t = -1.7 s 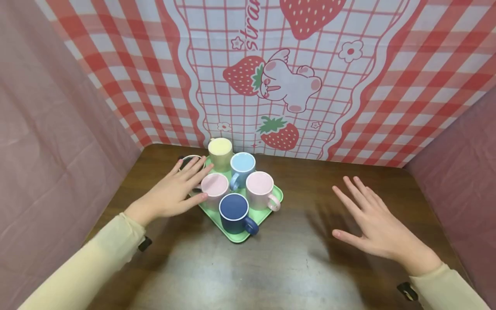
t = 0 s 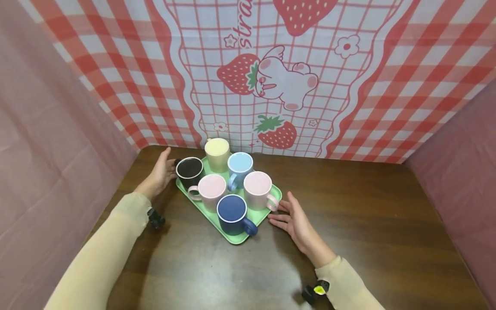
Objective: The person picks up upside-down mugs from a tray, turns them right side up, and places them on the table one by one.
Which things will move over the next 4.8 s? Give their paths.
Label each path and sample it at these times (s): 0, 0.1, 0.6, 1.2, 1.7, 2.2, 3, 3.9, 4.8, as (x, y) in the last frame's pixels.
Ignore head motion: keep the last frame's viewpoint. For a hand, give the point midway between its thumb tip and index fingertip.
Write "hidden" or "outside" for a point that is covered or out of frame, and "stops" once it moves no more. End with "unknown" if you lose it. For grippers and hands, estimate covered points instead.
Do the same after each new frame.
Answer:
green tray: (229, 198) (230, 198) (240, 205) (258, 212) (272, 214) (276, 215) (276, 221) (274, 217) (273, 215)
yellow mug: (217, 152) (218, 152) (223, 161) (235, 171) (243, 179) (244, 182) (242, 186) (241, 183) (242, 181)
pink mug: (257, 189) (258, 189) (274, 191) (296, 192) (309, 192) (310, 192) (310, 197) (308, 192) (308, 190)
pink mug: (212, 191) (212, 191) (229, 201) (256, 214) (274, 219) (277, 221) (277, 228) (276, 222) (275, 220)
black mug: (190, 172) (190, 173) (201, 186) (222, 203) (238, 215) (240, 219) (239, 226) (239, 220) (238, 218)
light blue mug: (240, 168) (240, 168) (251, 172) (267, 178) (277, 182) (279, 183) (277, 188) (276, 184) (276, 183)
navy blue mug: (233, 214) (232, 213) (256, 221) (288, 227) (309, 229) (314, 230) (313, 236) (312, 229) (310, 227)
left hand: (180, 155) (181, 155) (191, 169) (210, 186) (224, 199) (227, 200) (225, 203) (225, 195) (223, 183)
right hand: (286, 197) (287, 197) (302, 196) (323, 200) (329, 209) (329, 210) (328, 216) (325, 208) (333, 198)

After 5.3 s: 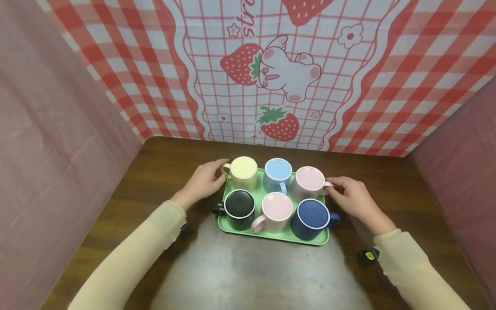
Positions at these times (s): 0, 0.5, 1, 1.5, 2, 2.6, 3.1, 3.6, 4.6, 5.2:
yellow mug: (243, 172) (245, 174) (245, 173) (245, 173) (243, 170) (242, 156) (237, 137) (246, 136) (268, 138) (269, 138)
left hand: (233, 167) (236, 171) (234, 172) (236, 171) (232, 168) (229, 155) (237, 153) (250, 157) (275, 161) (276, 165)
right hand: (328, 185) (329, 184) (329, 182) (329, 182) (329, 184) (329, 183) (328, 186) (326, 174) (276, 159) (271, 161)

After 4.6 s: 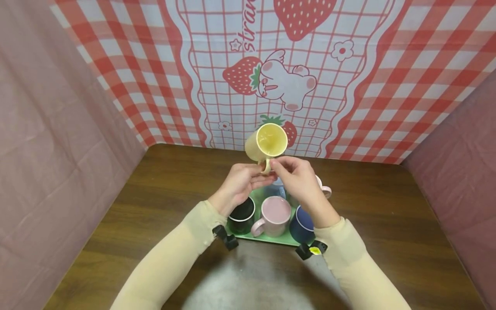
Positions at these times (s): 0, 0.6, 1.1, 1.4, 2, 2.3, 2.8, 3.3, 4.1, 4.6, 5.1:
yellow mug: (267, 144) (268, 144) (270, 144) (272, 143) (303, 143) (321, 145) (342, 151) (351, 158) (353, 163) stops
left hand: (274, 166) (274, 169) (278, 170) (272, 169) (248, 188) (246, 200) (247, 207) stops
right hand: (274, 163) (270, 165) (273, 164) (279, 163) (308, 162) (325, 163) (346, 166) (354, 170) (357, 172) stops

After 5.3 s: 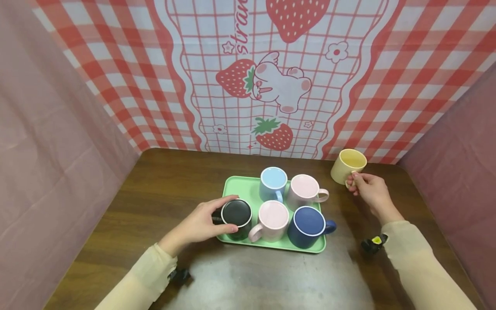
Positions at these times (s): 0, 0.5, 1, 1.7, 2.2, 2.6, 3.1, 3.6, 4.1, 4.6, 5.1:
right hand: (353, 175) (353, 175) (366, 172) (333, 187) (324, 192) (323, 194) (323, 194) (323, 194) (322, 195) (325, 188) (332, 176)

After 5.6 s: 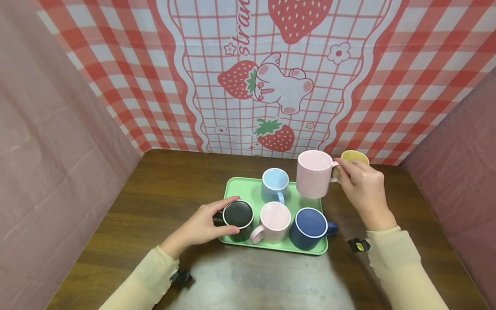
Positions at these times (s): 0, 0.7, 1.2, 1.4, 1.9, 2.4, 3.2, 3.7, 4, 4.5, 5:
pink mug: (315, 173) (307, 164) (304, 163) (309, 162) (314, 160) (311, 158) (311, 157) (312, 159) (311, 156) (301, 145) (262, 136)
right hand: (339, 164) (325, 166) (307, 177) (307, 178) (312, 178) (308, 179) (306, 177) (306, 180) (308, 178) (306, 178) (310, 191)

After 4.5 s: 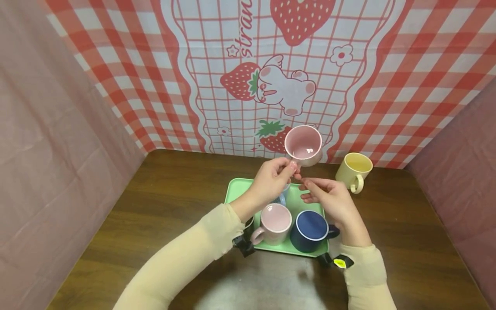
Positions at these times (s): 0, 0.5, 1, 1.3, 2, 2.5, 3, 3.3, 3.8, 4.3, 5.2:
pink mug: (303, 146) (264, 137) (216, 149) (195, 150) (181, 153) stops
left hand: (302, 169) (265, 159) (217, 164) (198, 162) (186, 161) (185, 162) (184, 163) (184, 163) (184, 164) (183, 165) (190, 172)
right hand: (308, 180) (312, 193) (310, 219) (311, 225) stops

